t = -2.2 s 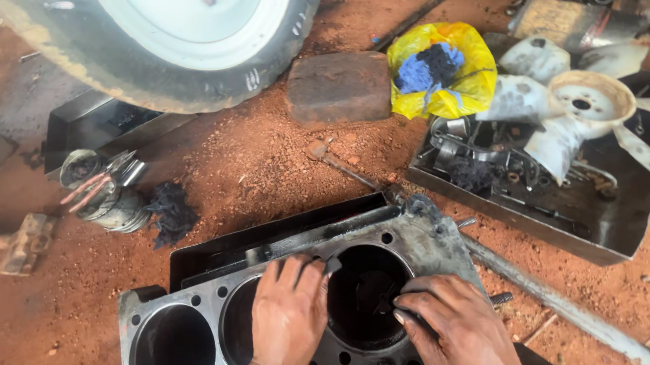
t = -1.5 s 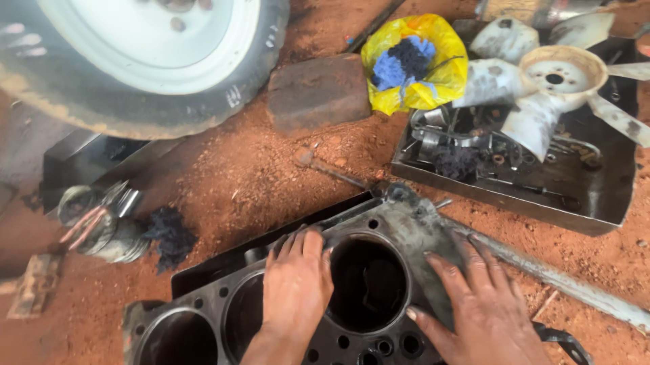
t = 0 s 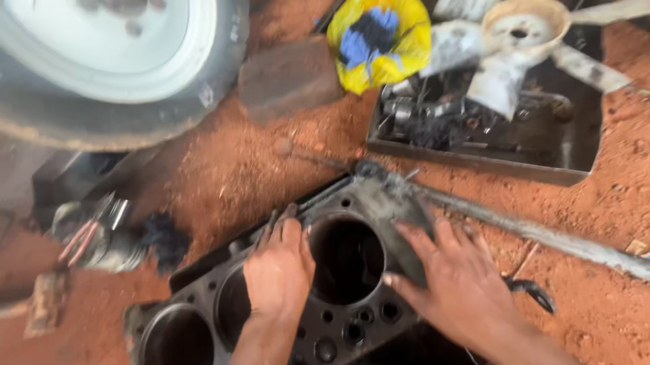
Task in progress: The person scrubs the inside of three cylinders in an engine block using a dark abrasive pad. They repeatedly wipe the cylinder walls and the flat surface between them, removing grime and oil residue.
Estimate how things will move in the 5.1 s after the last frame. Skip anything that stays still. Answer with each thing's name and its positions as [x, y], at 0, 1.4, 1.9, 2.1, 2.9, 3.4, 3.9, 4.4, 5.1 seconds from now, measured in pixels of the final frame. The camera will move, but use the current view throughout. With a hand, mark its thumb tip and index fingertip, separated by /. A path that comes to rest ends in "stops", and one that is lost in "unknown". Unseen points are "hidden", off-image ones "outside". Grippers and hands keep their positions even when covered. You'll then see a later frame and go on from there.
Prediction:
dark abrasive pad: [304, 223] hidden hidden hidden hidden hidden hidden hidden [328, 196]
left hand: [304, 246]/[292, 239] [314, 220]/[304, 207] [310, 218]/[306, 211] [305, 232]/[301, 221] [311, 220]/[312, 207] [330, 215]/[331, 206] [326, 214]/[323, 210] [315, 215]/[314, 209] [325, 219]/[326, 212]
right hand: [396, 283]/[406, 224] [390, 318]/[396, 216] [389, 306]/[398, 207] [387, 300]/[398, 198] [376, 269]/[402, 196] [372, 272]/[401, 201] [374, 275]/[398, 201] [370, 271]/[398, 196] [365, 279]/[390, 195]

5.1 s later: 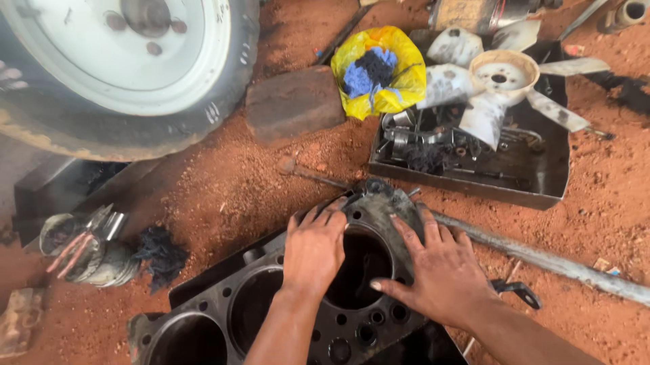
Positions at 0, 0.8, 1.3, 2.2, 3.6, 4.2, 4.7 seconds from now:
dark abrasive pad: [342, 211] [332, 224] hidden hidden [234, 262] [262, 279] [258, 291]
left hand: [339, 232]/[340, 225] [327, 236]/[326, 229] [315, 242]/[313, 234] [321, 240]/[316, 238] [234, 273]/[216, 258] [235, 291]/[234, 295] [236, 289]/[234, 287]
right hand: [378, 285]/[398, 212] [377, 281]/[399, 208] [378, 275]/[403, 206] [380, 276]/[404, 207] [384, 268]/[408, 205] [283, 248]/[272, 262] [276, 266]/[272, 265]

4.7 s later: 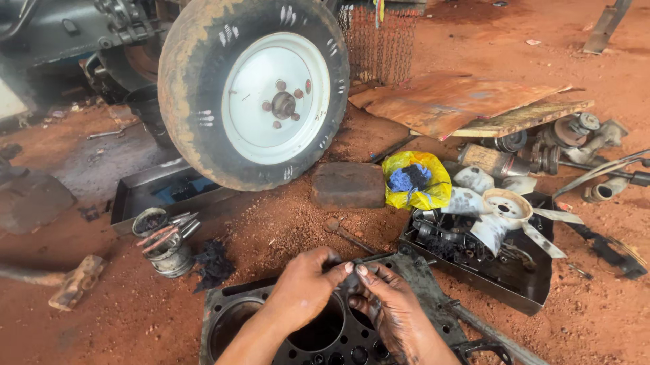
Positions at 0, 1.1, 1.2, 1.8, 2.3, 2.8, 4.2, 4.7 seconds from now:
dark abrasive pad: [350, 278] [352, 278] [353, 281] [407, 288] [398, 278] [399, 280] [388, 270] [398, 276]
left hand: [350, 267]/[338, 270] [351, 298]/[347, 281] [355, 300]/[345, 285] [322, 329]/[311, 324] [322, 337]/[315, 332] stops
right hand: [364, 267]/[356, 269] [365, 278]/[361, 270] [369, 278]/[367, 271] [400, 291]/[409, 282] [395, 284]/[400, 274] [393, 284]/[404, 281] [384, 276]/[392, 270] [393, 280]/[401, 270]

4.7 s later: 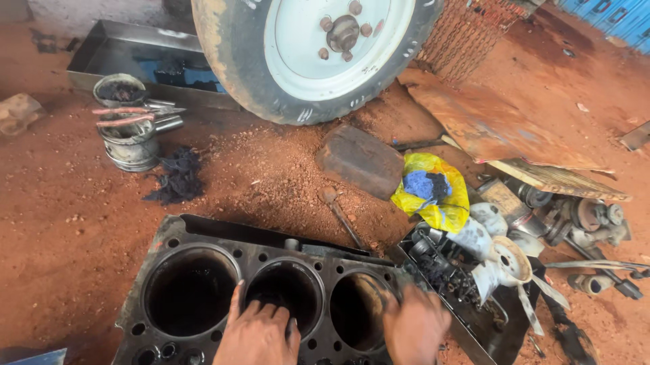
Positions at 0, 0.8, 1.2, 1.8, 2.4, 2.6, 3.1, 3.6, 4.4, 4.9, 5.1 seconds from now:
dark abrasive pad: [396, 294] [387, 285] [380, 274] [376, 274] [373, 274] [377, 277] [389, 283] [396, 297] [384, 285] [408, 337] [408, 348]
left hand: [289, 328]/[280, 320] [288, 329]/[280, 319] [288, 328]/[281, 320] [286, 327]/[278, 321] [285, 328]/[279, 317] [285, 329]/[276, 319] [289, 328]/[281, 320] [289, 326]/[278, 323] [289, 328]/[276, 328] [295, 324]/[284, 324] [303, 327]/[293, 318]
right hand: [389, 297]/[402, 290] [380, 289]/[391, 289] [375, 283]/[387, 280] [357, 281]/[362, 276] [371, 279]/[375, 275] [362, 282]/[362, 278] [383, 286]/[389, 278] [391, 304]/[402, 303] [382, 293]/[385, 284] [402, 331]/[401, 327] [396, 340]/[394, 335]

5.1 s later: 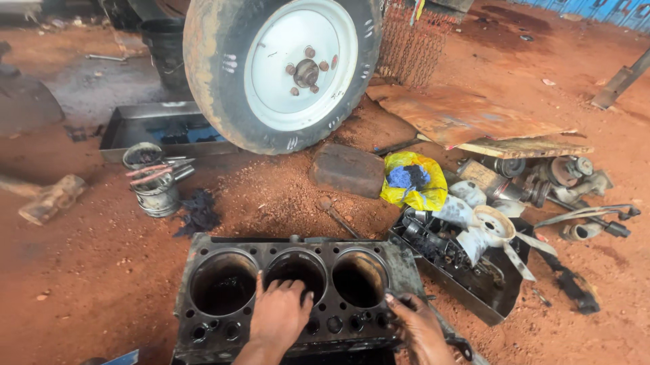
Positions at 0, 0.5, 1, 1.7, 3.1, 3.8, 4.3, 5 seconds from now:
dark abrasive pad: [402, 304] [374, 296] [350, 290] [345, 273] [343, 271] [344, 277] [346, 279] [343, 258]
left hand: [310, 293]/[302, 290] [336, 287]/[324, 287] [304, 294]/[297, 289] stops
right hand: [391, 299]/[390, 297] [368, 299]/[373, 294] [342, 295]/[349, 294] [337, 274]/[342, 275] [336, 271]/[338, 272] [338, 289]/[343, 288] [336, 290]/[341, 291] [340, 254]/[343, 254]

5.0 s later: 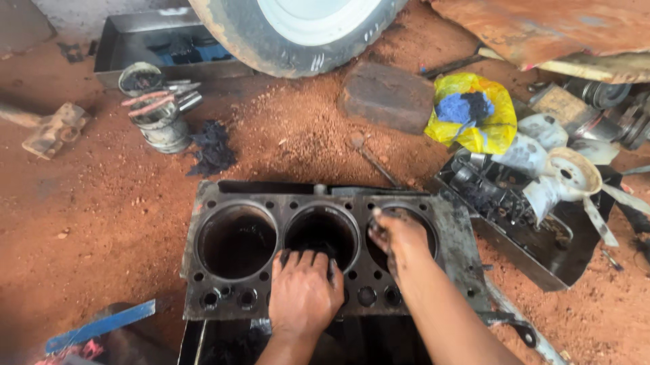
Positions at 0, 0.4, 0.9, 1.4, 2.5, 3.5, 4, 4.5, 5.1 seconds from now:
dark abrasive pad: [380, 218] [409, 245] [435, 219] [429, 211] [435, 248] hidden hidden [433, 247] [437, 247]
left hand: [335, 265]/[324, 267] [332, 261]/[320, 261] [336, 262]/[323, 267] [337, 262]/[327, 265] [331, 263]/[323, 264] [354, 271]/[340, 271] [347, 261]/[334, 262] [336, 259]/[324, 262] [341, 262]/[327, 266]
right hand: [376, 213]/[380, 213] [404, 265]/[408, 258] [428, 221]/[441, 218] [428, 218]/[437, 212] [444, 257]/[433, 246] [419, 268]/[401, 254] [458, 270]/[430, 252] [458, 263]/[430, 254] [457, 265]/[431, 253]

